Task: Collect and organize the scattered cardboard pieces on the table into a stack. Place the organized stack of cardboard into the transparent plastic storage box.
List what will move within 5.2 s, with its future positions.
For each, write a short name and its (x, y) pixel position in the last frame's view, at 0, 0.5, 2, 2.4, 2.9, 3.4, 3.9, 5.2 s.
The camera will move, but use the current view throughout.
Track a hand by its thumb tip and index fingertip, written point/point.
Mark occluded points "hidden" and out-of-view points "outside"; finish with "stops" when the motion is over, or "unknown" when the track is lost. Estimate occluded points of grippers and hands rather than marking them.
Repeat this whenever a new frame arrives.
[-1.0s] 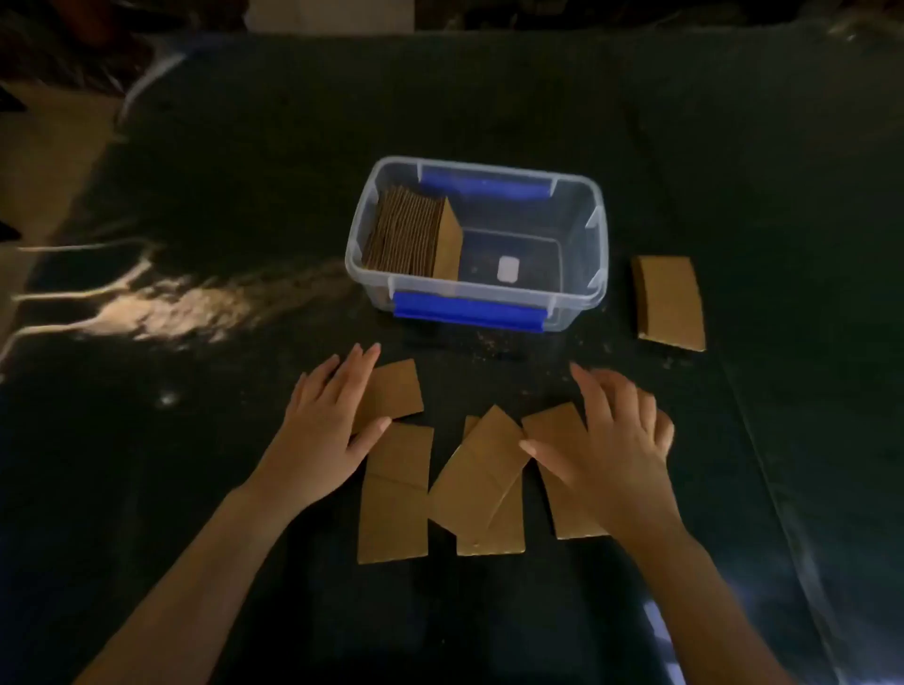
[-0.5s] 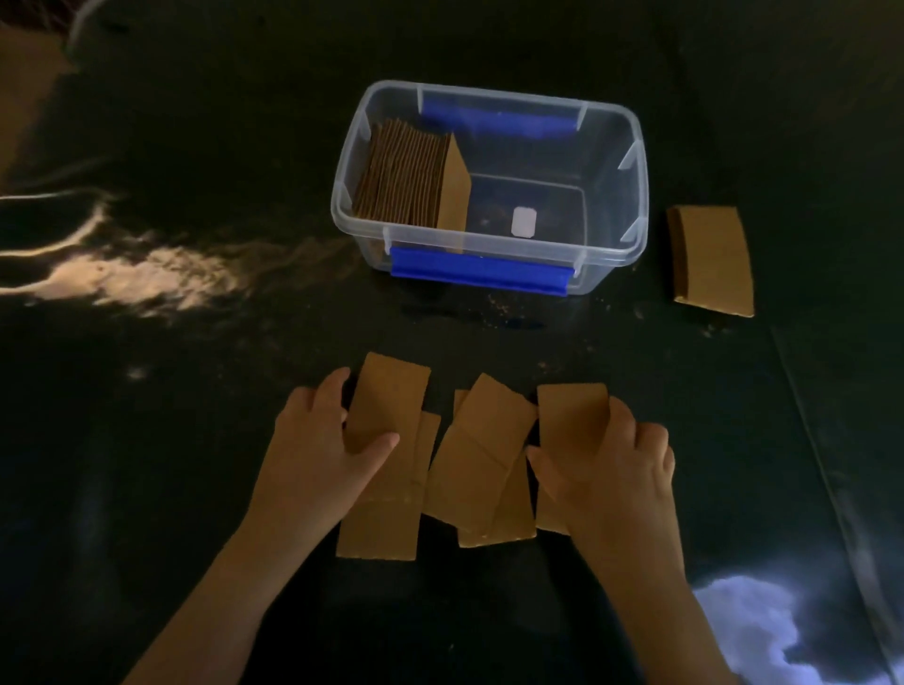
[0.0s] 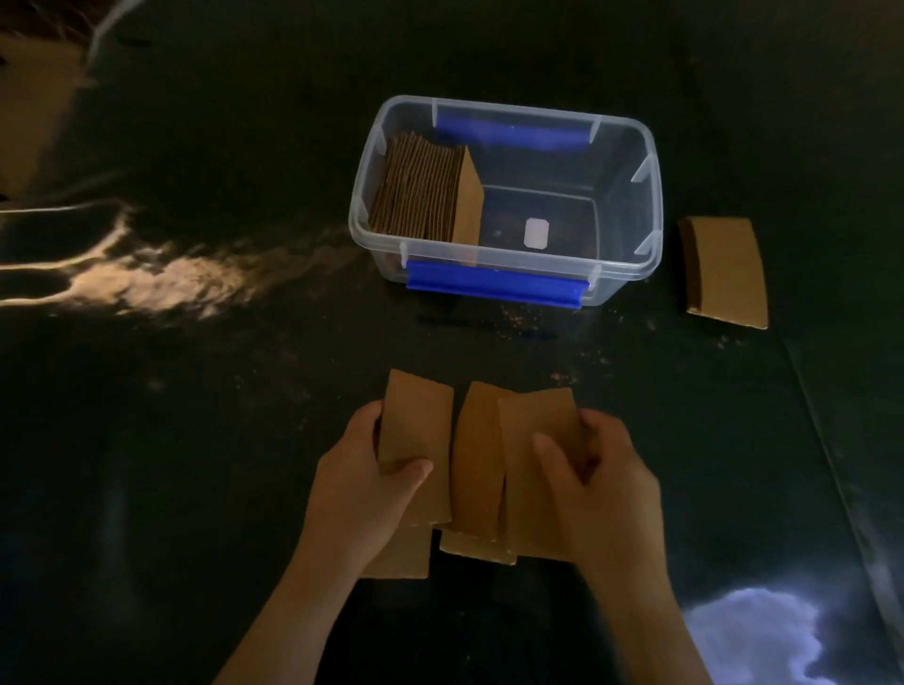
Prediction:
stack of cardboard pieces: (725, 271) (725, 271) hidden (784, 270) (561, 361) (537, 384) stops
brown cardboard piece: (415, 445) (474, 427) hidden hidden hidden hidden hidden hidden
brown cardboard piece: (542, 472) (535, 470) (744, 259) hidden hidden hidden hidden hidden
left hand: (434, 449)/(385, 387) (474, 443)/(430, 375) (731, 255)/(674, 202) (789, 277)/(751, 192) (559, 422)/(596, 292) (534, 425)/(483, 312) (545, 420)/(461, 300) (491, 415)/(478, 358)
right hand: (531, 436)/(571, 403) (543, 442)/(561, 424) (776, 241)/(797, 222) (815, 275)/(868, 221) (565, 400)/(605, 283) (566, 412)/(602, 304) (574, 418)/(594, 309) (607, 383)/(595, 323)

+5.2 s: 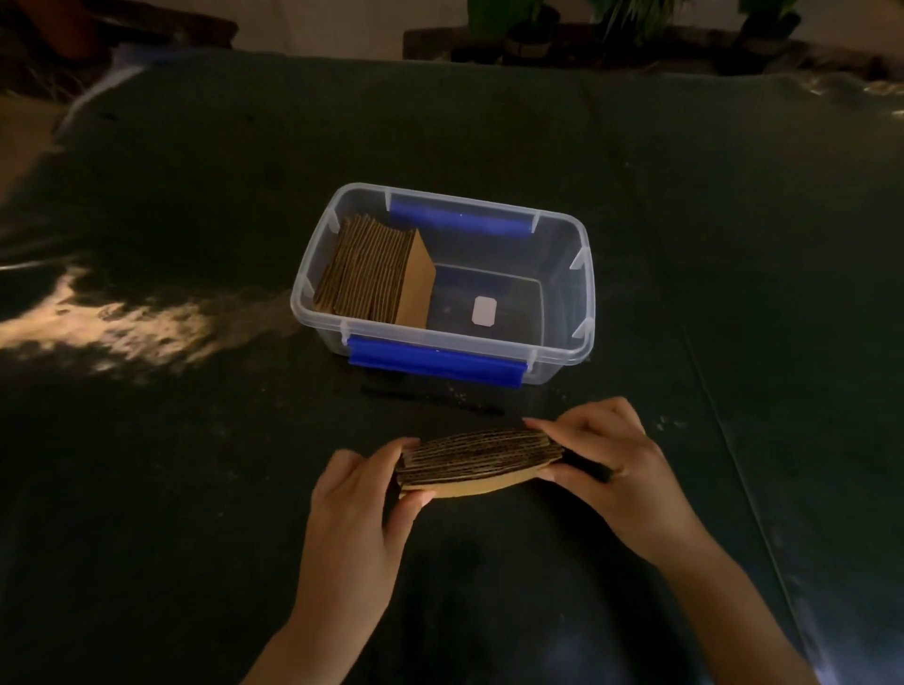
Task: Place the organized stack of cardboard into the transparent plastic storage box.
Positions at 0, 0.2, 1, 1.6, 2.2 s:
stack of cardboard pieces: (477, 463) (475, 463) (530, 266) (549, 303) (548, 302)
left hand: (428, 501)/(416, 440) (423, 508)/(418, 453) (543, 299)/(514, 275) (578, 339)/(544, 305) (576, 322)/(540, 285)
right hand: (544, 470)/(531, 408) (538, 472)/(531, 410) (544, 251)/(521, 235) (566, 230)/(530, 228) (590, 250)/(568, 202)

